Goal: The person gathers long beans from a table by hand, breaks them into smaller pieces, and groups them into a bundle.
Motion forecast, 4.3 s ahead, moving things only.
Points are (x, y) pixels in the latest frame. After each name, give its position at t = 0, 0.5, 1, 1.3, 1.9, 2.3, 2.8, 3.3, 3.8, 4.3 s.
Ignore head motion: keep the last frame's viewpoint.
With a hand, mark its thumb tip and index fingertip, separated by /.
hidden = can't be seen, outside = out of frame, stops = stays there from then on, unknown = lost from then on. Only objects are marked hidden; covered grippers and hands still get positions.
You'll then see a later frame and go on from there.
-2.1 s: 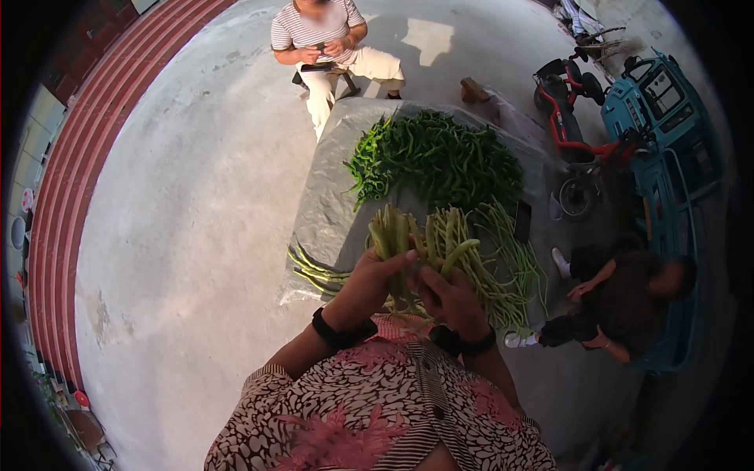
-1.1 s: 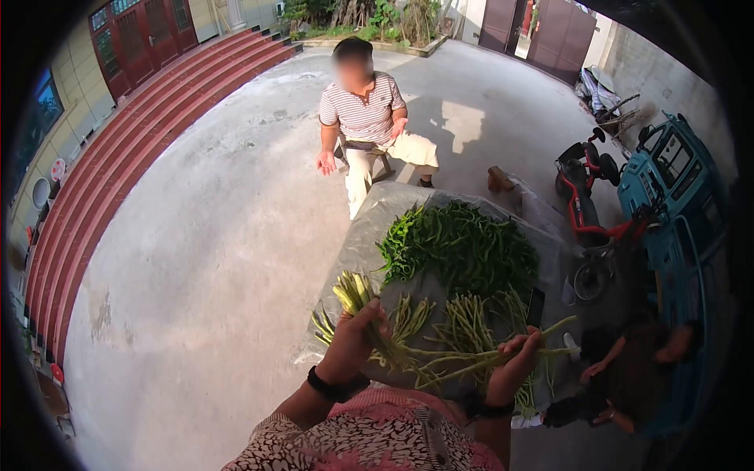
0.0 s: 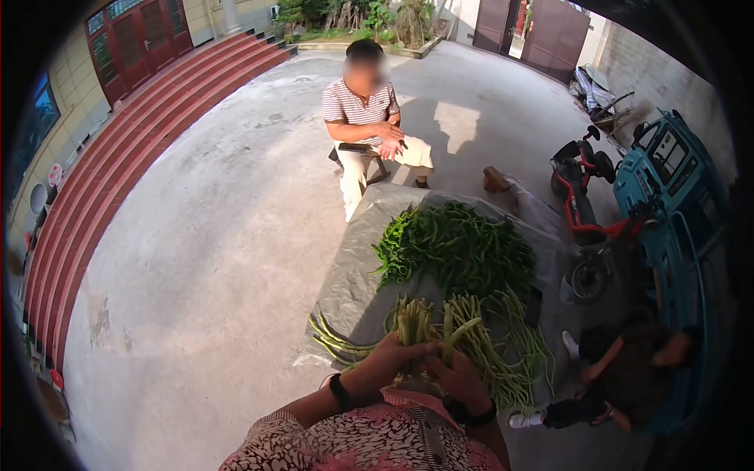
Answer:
bundle of long beans: (415, 336) (405, 332) (408, 333) (413, 336) (408, 337) (405, 337) (405, 337) (445, 363) (437, 346) (443, 342)
left hand: (432, 346)/(438, 343) (414, 327)/(427, 337) (416, 334)/(425, 342) (419, 335)/(431, 334) (419, 337)/(425, 337) (414, 336)/(422, 334) (418, 345)/(423, 336) (454, 388)/(465, 366) (425, 376)/(453, 343) (405, 370)/(445, 358)
right hand: (429, 357)/(424, 352) (464, 335)/(460, 339) (459, 340)/(452, 338) (447, 345)/(445, 339) (428, 355)/(431, 346) (439, 353)/(441, 343) (421, 361)/(426, 350) (402, 390)/(399, 367) (408, 377)/(408, 357) (420, 383)/(417, 356)

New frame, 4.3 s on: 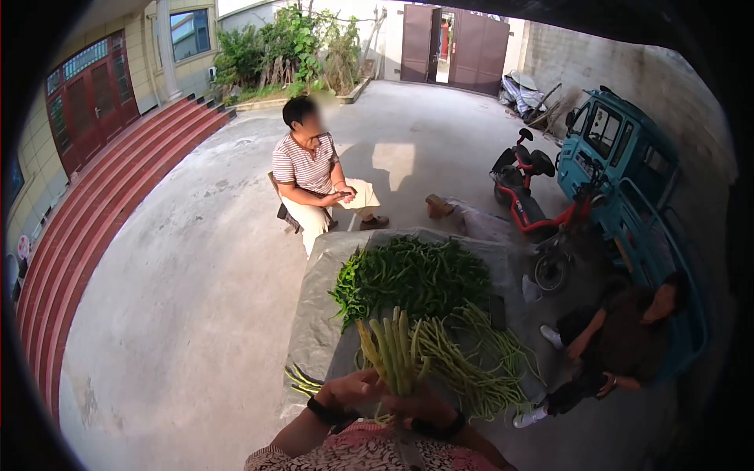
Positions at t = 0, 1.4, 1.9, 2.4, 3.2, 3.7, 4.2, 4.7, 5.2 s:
bundle of long beans: (397, 359) (291, 336) (264, 360) (247, 450) (412, 417) (380, 420) (390, 412) (369, 416) (392, 411)
left hand: (366, 388)/(405, 373) (278, 322)/(288, 315) (206, 332)/(218, 329) (211, 439)/(221, 422) (437, 421)/(438, 407) (411, 419)/(412, 403) (420, 421)/(421, 412) (398, 410)/(400, 400) (423, 425)/(425, 414)
right hand: (385, 399)/(379, 378) (375, 409)/(367, 390) (418, 413)/(422, 409) (439, 402)/(440, 395) (440, 390)/(425, 395) (493, 331)/(471, 348) (411, 406)/(412, 400) (450, 361)/(434, 367) (411, 397)/(403, 394)

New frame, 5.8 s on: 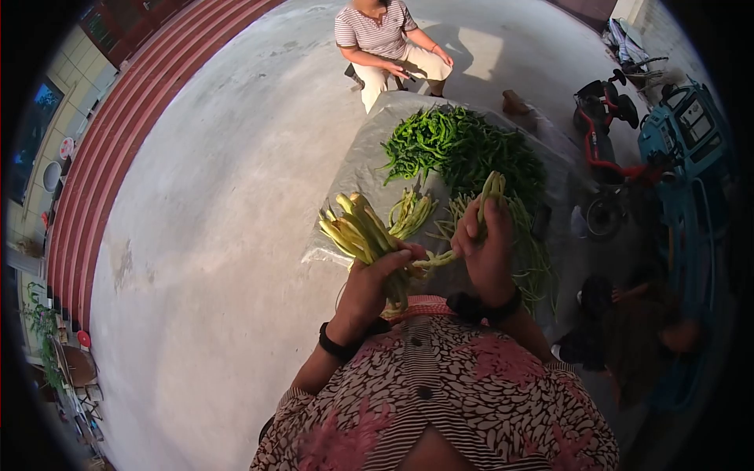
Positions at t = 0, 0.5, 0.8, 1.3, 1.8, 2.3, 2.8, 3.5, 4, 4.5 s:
bundle of long beans: (371, 241) (400, 242) (384, 240) (408, 239) (409, 236) (391, 240) (380, 238) (404, 248) (420, 240) (431, 244)
left hand: (404, 253)/(408, 247) (426, 264)/(427, 250) (419, 257)/(421, 243) (434, 266)/(432, 244) (431, 263)/(432, 249) (412, 247)/(419, 240) (404, 242)/(411, 239) (417, 256)/(421, 248) (422, 270)/(426, 263) (430, 281)/(436, 270)
right hand: (491, 199)/(478, 204) (418, 241)/(419, 227) (447, 213)/(439, 208) (447, 210)/(437, 211) (432, 222)/(424, 223) (452, 208)/(436, 211) (480, 195)/(467, 202) (437, 222)/(431, 224) (440, 220)/(430, 220) (436, 238)/(429, 236)

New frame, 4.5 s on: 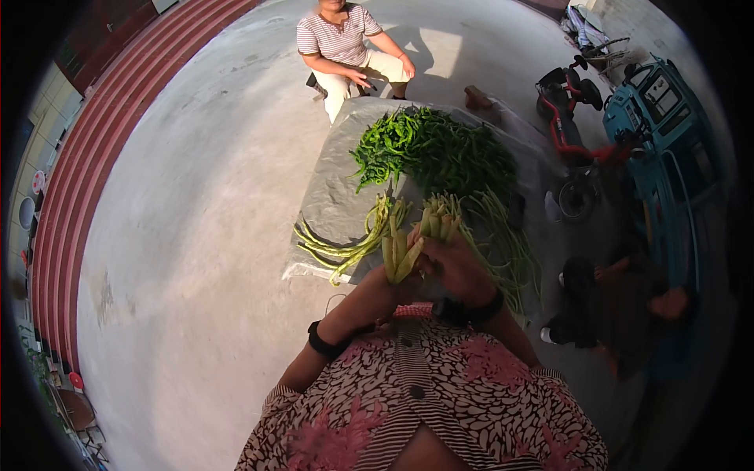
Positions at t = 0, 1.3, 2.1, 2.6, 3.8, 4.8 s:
bundle of long beans: (418, 247) (440, 237) (422, 218) (429, 221) (472, 248) (489, 233)
left hand: (422, 284)/(426, 272) (412, 226)/(427, 236) (394, 210)/(403, 210) (405, 223)/(411, 225) (444, 238)/(447, 234) (438, 276)/(454, 246)
right hand: (423, 241)/(416, 240) (439, 236)/(427, 238) (413, 216)/(414, 206) (415, 225)/(417, 218) (480, 229)/(472, 223) (512, 205)/(506, 199)

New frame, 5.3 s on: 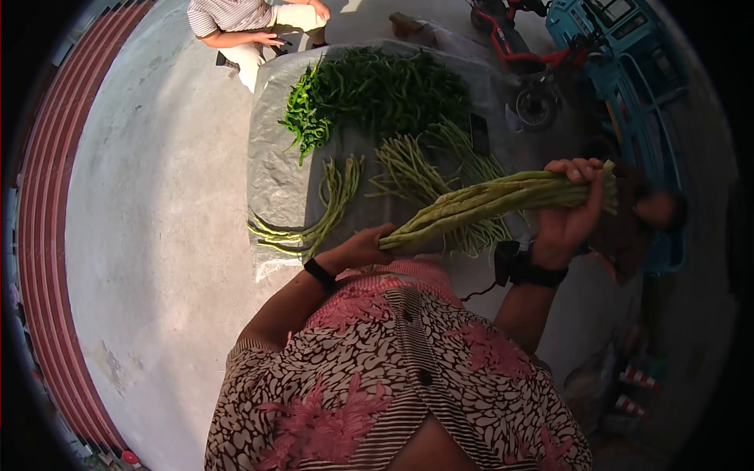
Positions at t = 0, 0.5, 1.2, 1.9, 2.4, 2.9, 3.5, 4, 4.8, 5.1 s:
bundle of long beans: (507, 197) (504, 203) (500, 201) (475, 208) (416, 191) (400, 183) (378, 176) (366, 185) (368, 206) (394, 209)
left hand: (396, 259)/(400, 239) (353, 257)/(352, 245) (298, 279)/(292, 270) (451, 263)/(449, 165) (430, 222)/(433, 221) (413, 197)/(423, 196) (394, 191)/(403, 194) (382, 198)/(397, 199) (390, 221)/(397, 203) (422, 229)/(425, 210)
right hand: (599, 175)/(599, 166) (613, 186)/(612, 181) (628, 191)/(628, 179) (483, 193)/(466, 191) (455, 171)/(432, 159) (447, 168)/(434, 161) (438, 161)/(424, 166) (443, 163)/(426, 171) (436, 176)/(422, 187) (451, 179)/(443, 197)

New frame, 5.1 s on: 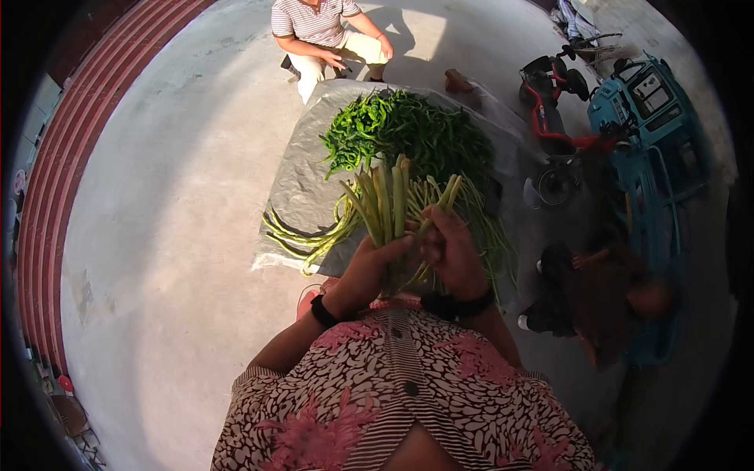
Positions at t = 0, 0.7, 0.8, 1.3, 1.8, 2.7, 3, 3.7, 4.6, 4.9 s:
bundle of long beans: (389, 218) (438, 236) (440, 231) (429, 205) (415, 195) (421, 198) (433, 209) (430, 200) (442, 199) (448, 197)
left hand: (406, 238)/(414, 227) (459, 258)/(455, 245) (459, 252)/(456, 243) (440, 219)/(441, 220) (420, 218)/(422, 218) (419, 226)/(425, 222) (402, 210)/(413, 213) (412, 210)/(416, 213) (426, 213)/(429, 217) (419, 206)/(429, 210)
right hand: (441, 206)/(431, 219) (451, 231)/(452, 229) (457, 227)/(457, 225) (474, 190)/(464, 196) (425, 190)/(422, 192) (433, 188)/(422, 192) (459, 180)/(449, 192) (430, 195)/(423, 197) (441, 192)/(430, 188) (454, 180)/(445, 181)

